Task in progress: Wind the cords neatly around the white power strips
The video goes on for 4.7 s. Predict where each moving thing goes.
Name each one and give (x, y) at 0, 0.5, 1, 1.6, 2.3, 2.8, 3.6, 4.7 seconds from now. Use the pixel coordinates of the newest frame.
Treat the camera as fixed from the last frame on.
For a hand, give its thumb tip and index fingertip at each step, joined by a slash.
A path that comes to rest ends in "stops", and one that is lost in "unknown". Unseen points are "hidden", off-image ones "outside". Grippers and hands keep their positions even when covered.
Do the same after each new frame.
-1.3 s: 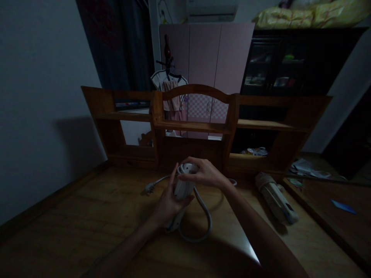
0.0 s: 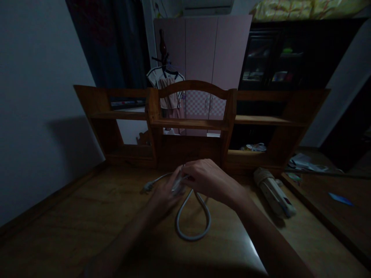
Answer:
white power strip with grey cord: (174, 188) (192, 199) (164, 181) (171, 179) (187, 192) (176, 184) (172, 191) (174, 189)
left hand: (184, 191)/(181, 171) (191, 209)/(192, 191) (173, 175)/(161, 164) unknown
right hand: (184, 180)/(185, 182) (195, 178)/(195, 175) (194, 167)/(193, 170) (177, 187)/(184, 189) (191, 177)/(194, 176) (188, 165)/(192, 175) (180, 173)/(188, 176) (182, 170)/(193, 174)

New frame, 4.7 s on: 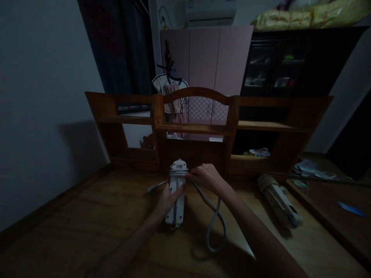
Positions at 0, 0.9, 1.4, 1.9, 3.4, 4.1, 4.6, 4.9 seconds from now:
white power strip with grey cord: (177, 194) (172, 179) (194, 198) (187, 192) (189, 201) (189, 199) (167, 180) (162, 180)
left hand: (184, 185)/(180, 179) (177, 183)/(169, 172) (190, 207)/(193, 192) (192, 200)/(184, 178) (190, 208)/(191, 191) (191, 209)/(185, 183) (176, 182)/(165, 172) (171, 176)/(163, 172)
right hand: (185, 175)/(196, 178) (189, 182)/(190, 188) (198, 187)/(197, 185) (199, 182)/(204, 188) (189, 193)/(190, 189) (195, 183)/(195, 187) (194, 174)/(195, 178) (194, 169)/(193, 169)

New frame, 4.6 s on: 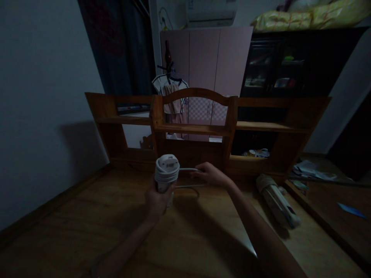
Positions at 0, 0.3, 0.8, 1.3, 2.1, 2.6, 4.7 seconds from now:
white power strip with grey cord: (165, 180) (161, 180) (169, 185) (182, 198) (196, 215) (192, 203) (177, 196)
left hand: (175, 182)/(163, 172) (169, 176)/(161, 173) (176, 181)/(169, 178) (191, 202)/(188, 189) (201, 236)/(198, 196) (199, 220)/(190, 191) (176, 183)/(179, 191)
right hand: (192, 174)/(194, 179) (192, 170)/(191, 170) (184, 186)/(183, 191) (185, 195)/(186, 193) (189, 180)/(195, 181) (190, 182)/(195, 183) (210, 184)/(208, 185)

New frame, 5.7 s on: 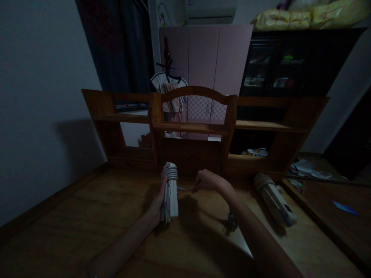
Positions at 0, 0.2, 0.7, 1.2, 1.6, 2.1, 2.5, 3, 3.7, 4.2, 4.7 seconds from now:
white power strip with grey cord: (170, 194) (171, 194) (177, 196) (174, 184) (160, 174) (166, 182) (175, 188) (180, 190) (192, 202) (190, 197) (189, 199)
left hand: (168, 180)/(176, 189) (170, 180)/(177, 189) (180, 183)/(181, 187) (183, 187)/(172, 171) (163, 179)/(156, 161) (162, 188)/(171, 168) (171, 190)/(179, 174) (176, 191)/(188, 182) (187, 201)/(195, 196) (180, 201)/(192, 192) (183, 203)/(191, 193)
right hand: (194, 193)/(195, 189) (198, 188)/(197, 186) (192, 186)/(191, 187) (190, 189)/(184, 192) (191, 191)/(183, 181) (194, 202)/(187, 201) (197, 207)/(184, 201) (205, 194)/(201, 196) (206, 186)/(210, 181) (196, 181)/(201, 177) (188, 188)/(192, 183)

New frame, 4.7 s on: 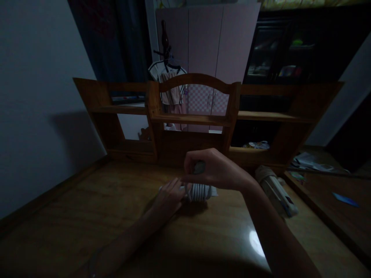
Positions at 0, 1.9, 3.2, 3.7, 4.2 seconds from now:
white power strip with grey cord: (188, 192) (174, 173) (208, 186) (246, 191) (246, 190)
left hand: (183, 194)/(191, 185) (180, 179)/(172, 169) (215, 188)/(208, 179) (254, 195)/(238, 173) (254, 192)/(237, 175)
right hand: (186, 180)/(190, 175) (188, 170)/(192, 179) (216, 182)/(216, 170) (256, 185)/(255, 174) (254, 185)/(259, 171)

